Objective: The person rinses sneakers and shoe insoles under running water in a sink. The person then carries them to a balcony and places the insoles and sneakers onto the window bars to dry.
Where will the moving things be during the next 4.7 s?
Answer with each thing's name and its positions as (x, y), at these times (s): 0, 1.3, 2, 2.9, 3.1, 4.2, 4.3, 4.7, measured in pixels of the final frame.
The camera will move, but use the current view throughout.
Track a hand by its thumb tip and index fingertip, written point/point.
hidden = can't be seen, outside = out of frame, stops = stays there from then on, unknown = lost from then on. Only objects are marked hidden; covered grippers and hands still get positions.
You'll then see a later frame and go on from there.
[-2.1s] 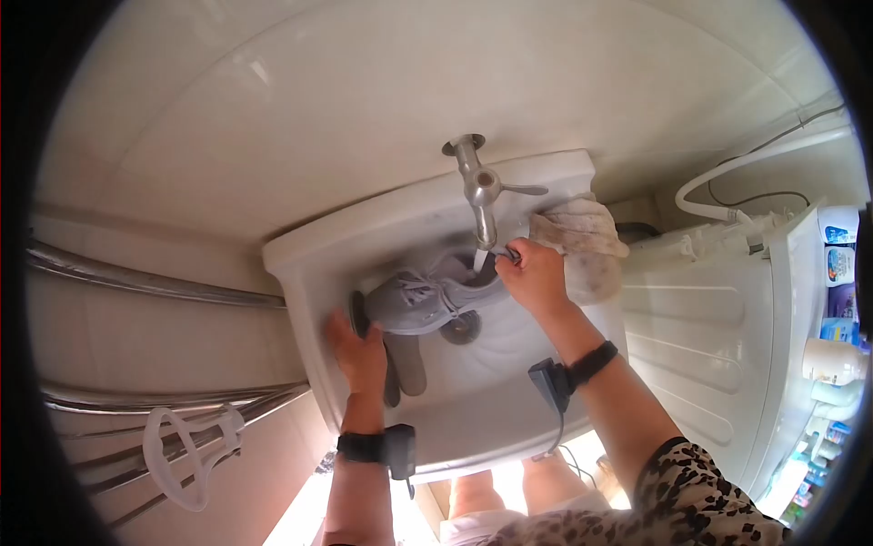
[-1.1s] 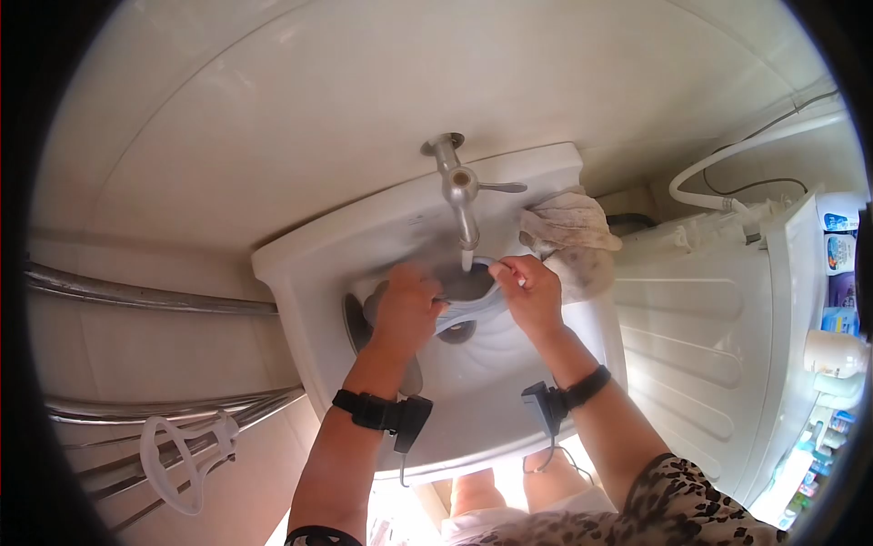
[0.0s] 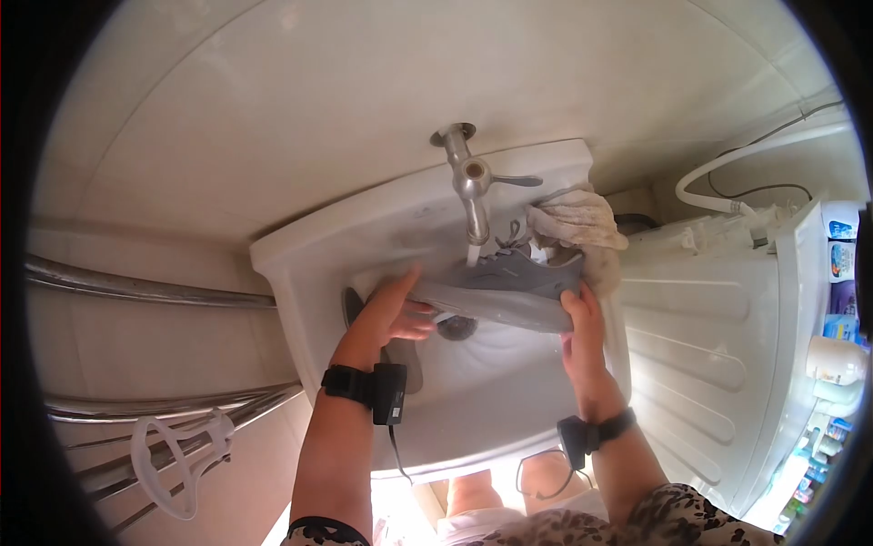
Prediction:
gray lace-up sneaker: (499, 289) (486, 302) (509, 291) (510, 304) (478, 303) (489, 295) (490, 303) (490, 303)
gray lace-up sneaker: hidden (393, 294) (393, 294) (393, 294) (393, 294) (436, 300) (433, 302) (444, 316)
left hand: (423, 280)/(424, 289) (456, 251)/(459, 256) (510, 272)/(465, 252) (446, 285)/(451, 280) (434, 281)/(427, 273) (459, 332)/(444, 329) (459, 340)/(444, 337) (439, 344)/(427, 339)
right hand: (565, 294)/(564, 278) (504, 320)/(501, 317) (516, 303)/(548, 270) (442, 283)/(437, 278) (484, 315)/(491, 285) (476, 347)/(473, 337) (505, 338)/(504, 314) (588, 299)/(616, 263)

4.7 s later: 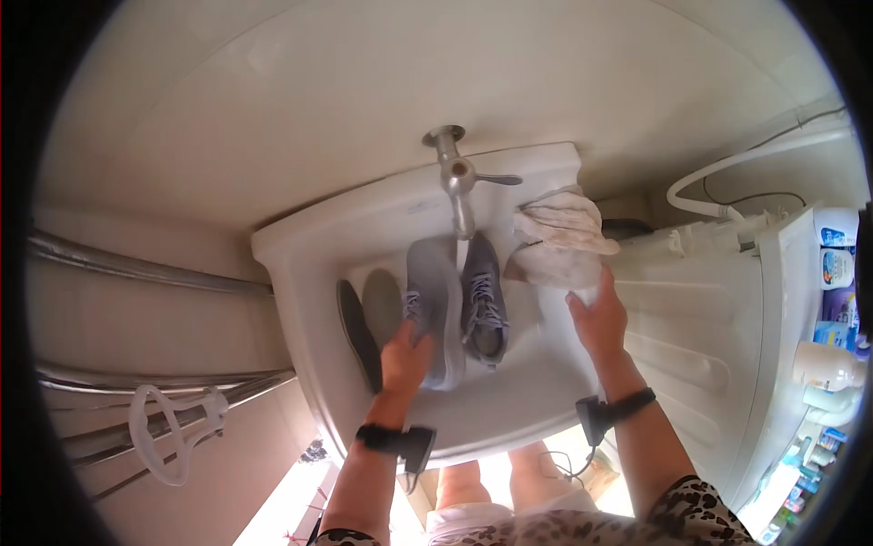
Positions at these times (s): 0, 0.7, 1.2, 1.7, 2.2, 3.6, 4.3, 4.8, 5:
gray lace-up sneaker: (483, 300) (482, 297) (424, 292) (417, 290) (419, 286) (448, 291) (480, 262) stops
gray lace-up sneaker: (434, 310) (534, 295) stops
left hand: (428, 337)/(417, 333) (483, 336)/(456, 318) (391, 319)/(390, 302) (422, 315)/(415, 314) (407, 301)/(405, 300) (444, 313)/(450, 302) (446, 302)/(454, 291) (437, 289)/(446, 282) (433, 291)/(443, 283)

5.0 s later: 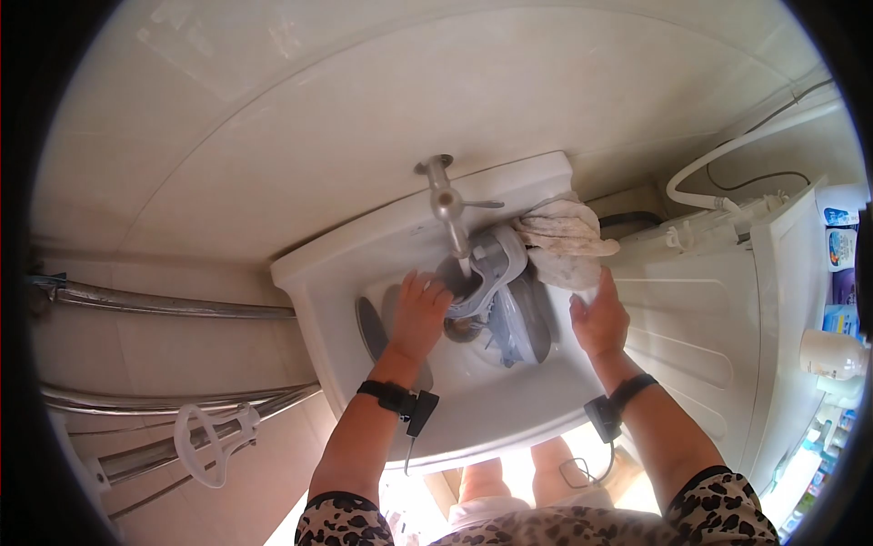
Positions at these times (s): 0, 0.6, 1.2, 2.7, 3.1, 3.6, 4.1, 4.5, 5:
gray lace-up sneaker: (484, 270) (476, 270) (464, 276) (484, 281) (497, 266) (509, 290) (478, 323) (474, 303) (480, 290)
left hand: (441, 304)/(450, 297) (439, 306)/(446, 297) (442, 303)/(448, 293) (461, 302)/(460, 291) (484, 237)/(479, 243) (503, 284)/(486, 270) (456, 302)/(444, 302) (456, 308)/(453, 314) (451, 290)/(455, 292)

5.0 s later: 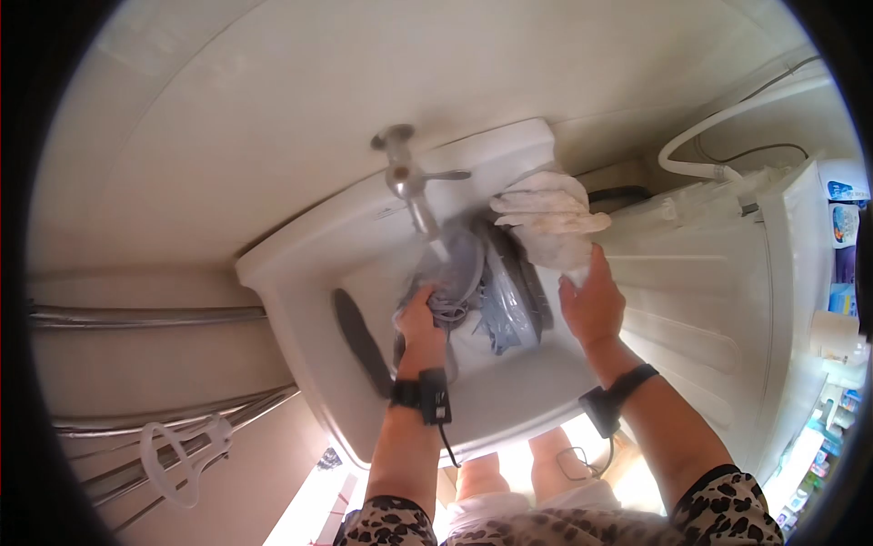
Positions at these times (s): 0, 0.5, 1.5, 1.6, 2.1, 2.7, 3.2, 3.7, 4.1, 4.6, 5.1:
gray lace-up sneaker: (443, 280) (406, 317) stops
gray lace-up sneaker: (510, 288) (510, 288) (450, 256) (451, 258) (457, 260) (455, 259) (459, 260) (464, 270) (458, 270) (467, 262) (485, 293)
left hand: (428, 277)/(432, 278) (477, 325)/(461, 319) (413, 266)/(399, 269) (425, 266)/(417, 274) (466, 272)/(462, 253) (483, 273)/(479, 253) (489, 279)/(488, 261) (474, 255)/(465, 270) (480, 250)/(462, 259) (475, 252)/(459, 267) (449, 259)/(443, 249)

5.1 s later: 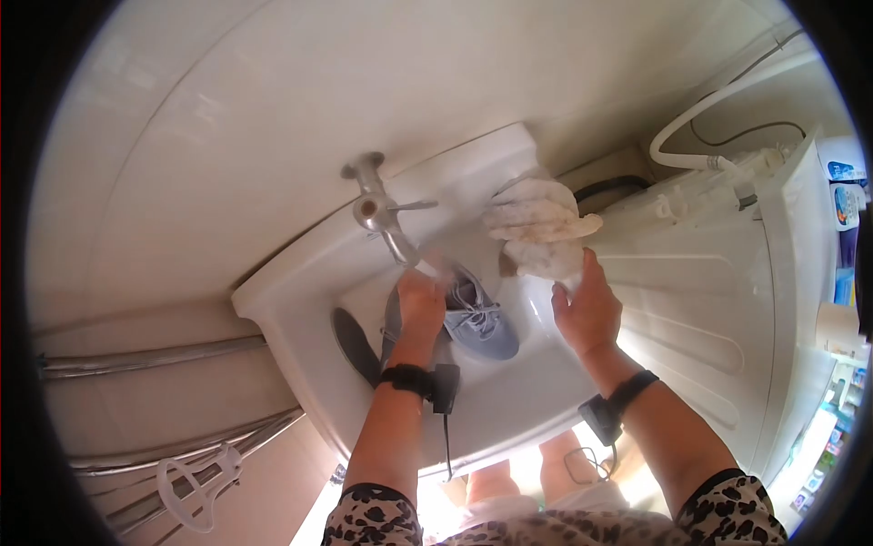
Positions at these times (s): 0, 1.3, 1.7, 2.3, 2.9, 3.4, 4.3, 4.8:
gray lace-up sneaker: (471, 314) (440, 324) (424, 348) (397, 367) (397, 368) (413, 346) (438, 342) (437, 301)
stained white cloth: (539, 227) (539, 227) (490, 242) (501, 243) (512, 209) stops
left hand: (440, 274)/(434, 264) (451, 328)/(457, 325) (415, 352)/(411, 338) (390, 379)/(386, 363) (391, 377)/(389, 362) (394, 354)/(405, 339) (410, 319)/(416, 312) (415, 309)/(429, 308)
right hand: (562, 288)/(588, 250) (462, 349)/(464, 314) (481, 287)/(490, 265) (479, 295)/(477, 290) (536, 225)/(537, 188) (439, 281)/(448, 266) (413, 295)/(425, 271) (425, 352)/(432, 317)

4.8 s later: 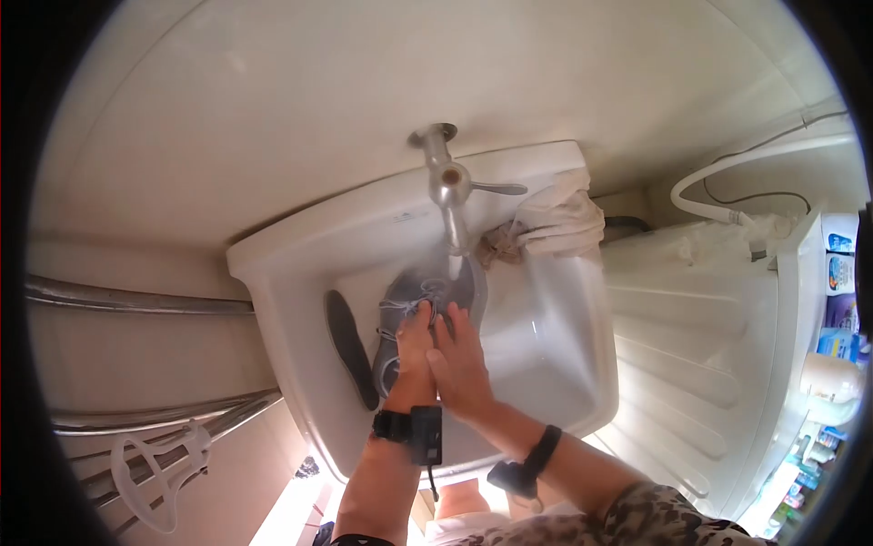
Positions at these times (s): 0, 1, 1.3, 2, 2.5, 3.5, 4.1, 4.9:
gray lace-up sneaker: (397, 325) (397, 325) (397, 325) (400, 326) (405, 317) (427, 287) (447, 299) (365, 315)
gray lace-up sneaker: (452, 300) (479, 293) (462, 299) (478, 330) (463, 332) (493, 311) (503, 323) (465, 280)
left hand: (424, 305)/(437, 306) (461, 259)/(454, 262) (422, 257)/(428, 256) (421, 376)/(404, 369) (378, 338)/(391, 346) (416, 300)/(432, 290) (405, 283)/(420, 280) (325, 316)/(342, 297)
right hand: (434, 351)/(446, 315) (502, 282)/(466, 282) (490, 285)/(451, 284) (516, 314)/(478, 313) (490, 342)/(491, 311) (491, 353)/(530, 306) (502, 366)/(540, 317) (491, 288)/(458, 284)

